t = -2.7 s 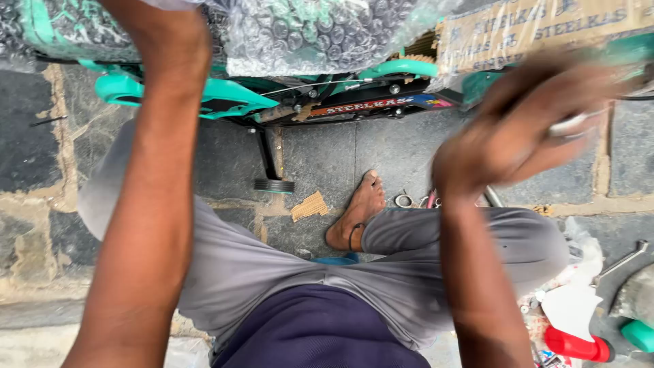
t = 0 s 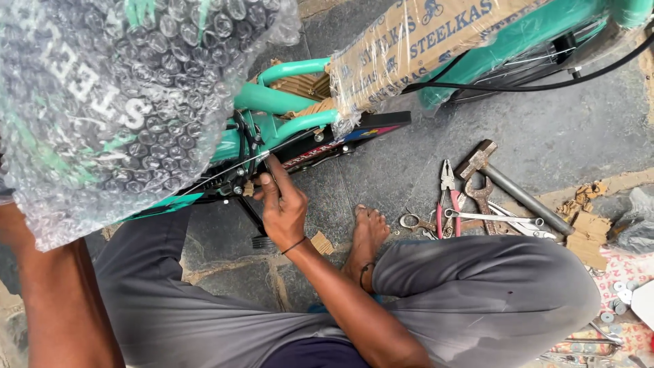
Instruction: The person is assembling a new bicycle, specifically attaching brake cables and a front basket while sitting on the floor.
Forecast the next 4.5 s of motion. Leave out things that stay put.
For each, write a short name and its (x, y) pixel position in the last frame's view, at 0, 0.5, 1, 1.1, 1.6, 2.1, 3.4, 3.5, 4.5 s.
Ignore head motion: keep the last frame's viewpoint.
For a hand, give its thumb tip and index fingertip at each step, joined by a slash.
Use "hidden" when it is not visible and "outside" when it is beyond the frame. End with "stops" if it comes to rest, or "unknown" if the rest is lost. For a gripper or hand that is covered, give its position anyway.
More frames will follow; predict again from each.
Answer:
small silver wrench: hidden hidden (282, 216) (184, 266) (377, 165) (362, 166) (365, 162) (367, 169) (384, 192)
pink-handled screwdriver: hidden hidden (10, 346) outside (359, 185) (353, 177) (381, 163) (372, 168) (384, 191)
black brake cable: (552, 85) (552, 85) (552, 85) (552, 85) (552, 85) (552, 85) (552, 85) (552, 85) (405, 166)
teal children's bicycle: hidden hidden (300, 88) (300, 88) (330, 63) (339, 70) (330, 80) stops
right hand: (267, 177)/(270, 155) (287, 149)/(280, 147) (291, 240)/(296, 237) (228, 273)/(235, 265) (379, 180)/(386, 174) (364, 173)/(370, 177) (375, 169)/(379, 165) (374, 164)/(384, 156) (317, 110)/(324, 132)

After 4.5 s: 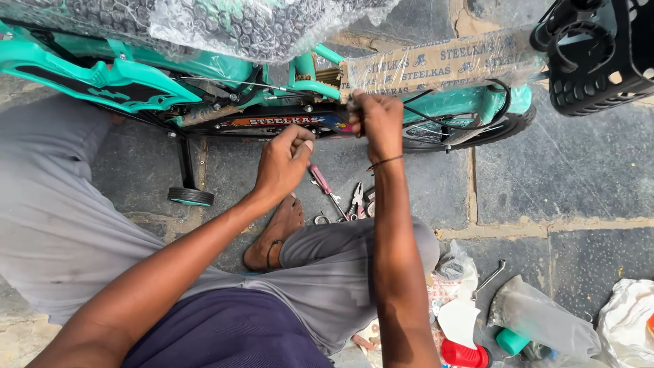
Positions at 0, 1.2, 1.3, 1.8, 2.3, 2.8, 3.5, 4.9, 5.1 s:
black brake cable: (419, 113) (336, 104) (336, 107) (414, 115) (401, 127) (395, 133) (412, 134) (391, 140) (426, 120)
left hand: (311, 143)/(314, 138) (314, 118)/(311, 119) (319, 121)/(317, 121) (321, 117)/(319, 114) (327, 108)/(330, 109) (324, 106)/(330, 108) (326, 110)/(339, 109) (363, 137)/(354, 133) (394, 139)/(397, 132)
right hand: (358, 88)/(351, 106) (368, 111)/(367, 104) (365, 109)/(362, 104) (388, 111)/(386, 108) (376, 122)/(382, 113) (371, 129)/(374, 121) (360, 119)/(365, 121) (365, 165)/(362, 157) (375, 150)/(376, 145)

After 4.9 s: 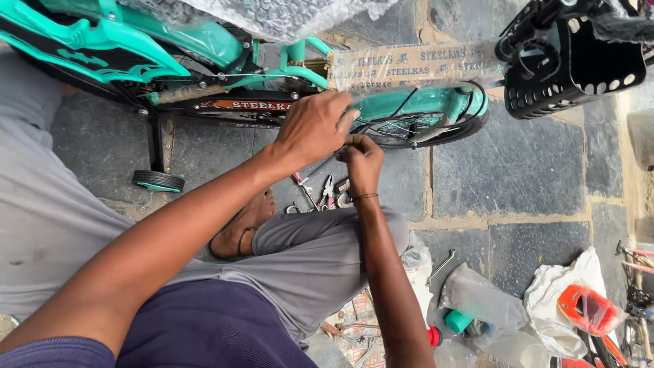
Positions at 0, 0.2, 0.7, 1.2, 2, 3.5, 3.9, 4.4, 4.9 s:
black brake cable: (373, 125) (405, 110) (407, 100) (542, 160) (388, 99) (477, 93) (484, 104) (547, 192) (555, 200)
left hand: (354, 114)/(345, 111) (378, 121)/(381, 115) (396, 140)/(397, 130) (423, 204)/(422, 186) (265, 79)/(258, 83) (269, 74)/(270, 73) (225, 68)/(239, 74) (356, 155)/(351, 151) (511, 219)/(531, 193)
right hand: (347, 147)/(344, 140) (356, 135)/(356, 131) (380, 142)/(389, 136) (580, 222)/(572, 204) (378, 103)/(378, 101) (477, 100)/(480, 100) (476, 106)/(484, 106) (601, 325)/(578, 297) (518, 194)/(544, 182)

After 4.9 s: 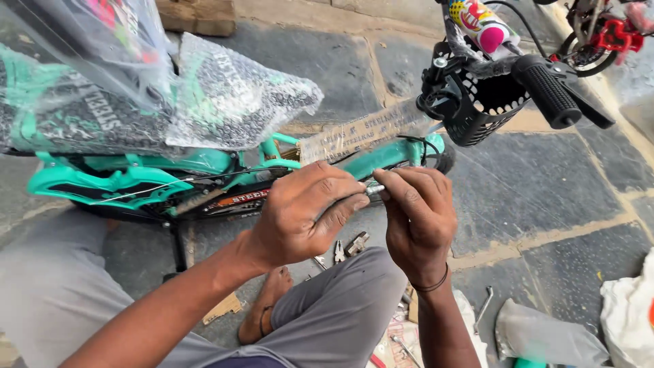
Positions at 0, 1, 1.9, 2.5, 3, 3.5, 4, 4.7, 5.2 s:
black brake cable: (393, 182) (376, 190) (549, 155) (479, 191) (521, 169) (521, 158) (491, 177) (489, 160) (495, 142)
teal children's bicycle: (300, 155) (300, 155) (317, 175) (382, 185) (313, 171) (319, 192) (319, 192) (353, 176) (352, 184)
left hand: (364, 208)/(360, 184) (381, 197)/(364, 182) (400, 123)/(377, 163) (356, 125)/(358, 147) (359, 136)/(365, 136) outside (538, 31)/(512, 27) (519, 69)/(510, 77) (518, 73)/(508, 78)
right hand: (382, 187)/(380, 172) (382, 199)/(390, 184) (652, 145)/(637, 139) (549, 188)/(556, 178) (614, 179)/(626, 162) (571, 107)/(578, 78) (583, 115)/(591, 96) (539, 115)/(531, 99) (543, 113)/(525, 109)

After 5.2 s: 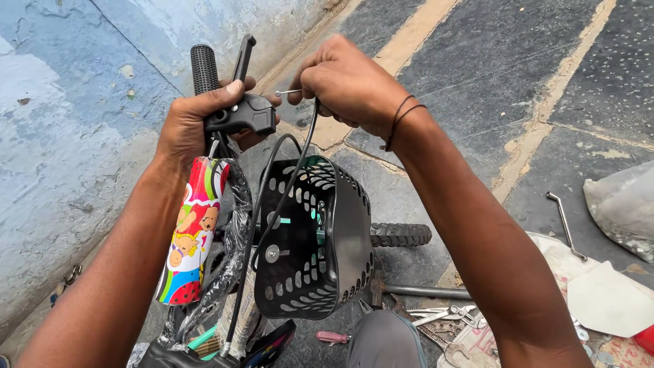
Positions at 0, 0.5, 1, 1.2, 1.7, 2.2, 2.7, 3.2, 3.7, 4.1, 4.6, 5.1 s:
black brake cable: (298, 169) (306, 178) (308, 177) (295, 163) (303, 168) (297, 159) (298, 167) (295, 158) (273, 182) (291, 176) (301, 264) (323, 272)
teal children's bicycle: (230, 332) (227, 332) (219, 332) (214, 330) (213, 331) (217, 328) (217, 329) (207, 334) (193, 332) (190, 333) (179, 342) (163, 329)
left hand: (236, 84)/(252, 83) (239, 86)/(251, 96) (238, 86)/(249, 92) (235, 82)/(252, 88) (231, 77)/(254, 86) (235, 81)/(261, 90) (235, 85)/(259, 92) (228, 87)/(253, 90) (219, 81)/(245, 80) (211, 82)/(235, 81) (200, 53)/(221, 55) (247, 26)/(232, 21)
right hand: (307, 88)/(289, 102) (304, 98)/(286, 110) (300, 96)/(284, 105) (289, 90)/(282, 99) (283, 81)/(287, 92) (287, 74)/(290, 86) (286, 78)/(286, 92) (269, 83)/(280, 91) (258, 89)/(271, 100) (255, 71)/(261, 86) (243, 131)/(244, 119) (261, 139)/(268, 139)

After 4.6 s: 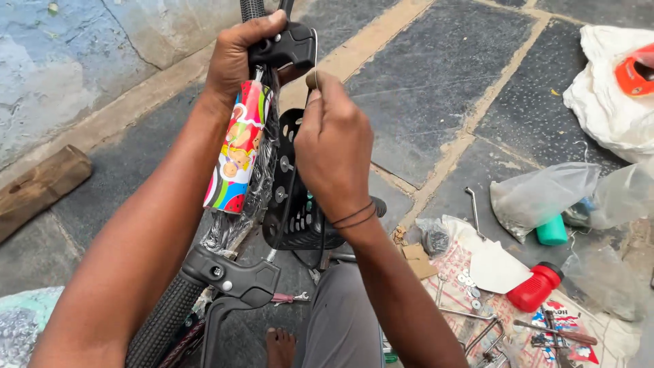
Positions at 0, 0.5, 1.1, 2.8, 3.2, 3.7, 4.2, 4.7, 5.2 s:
black brake cable: (321, 230) (334, 240) (334, 237) (350, 162) stops
green-handled screwdriver: hidden hidden hidden hidden (393, 136) (338, 132) (307, 82) (315, 82) (314, 82)
teal children's bicycle: (209, 286) (191, 273) (197, 272) (173, 226) (167, 240) (174, 229) (170, 233) (180, 230) (177, 231)
left hand: (272, 16)/(284, 24) (321, 5)/outside (298, 8)/(273, 5) (173, 91)/(189, 90) (275, 5)/(280, 16) (297, 74)/(287, 31) (298, 55)/(280, 26) (311, 54)/(288, 8) (310, 52)/outside
right hand: (317, 93)/(314, 84) (318, 107)/(318, 109) (309, 98)/(314, 110) (367, 350)/(371, 341) (387, 153)/(387, 133) (335, 139)/(346, 122) (301, 84)/(306, 72) (308, 87)/(320, 66) (306, 88)/(317, 69)

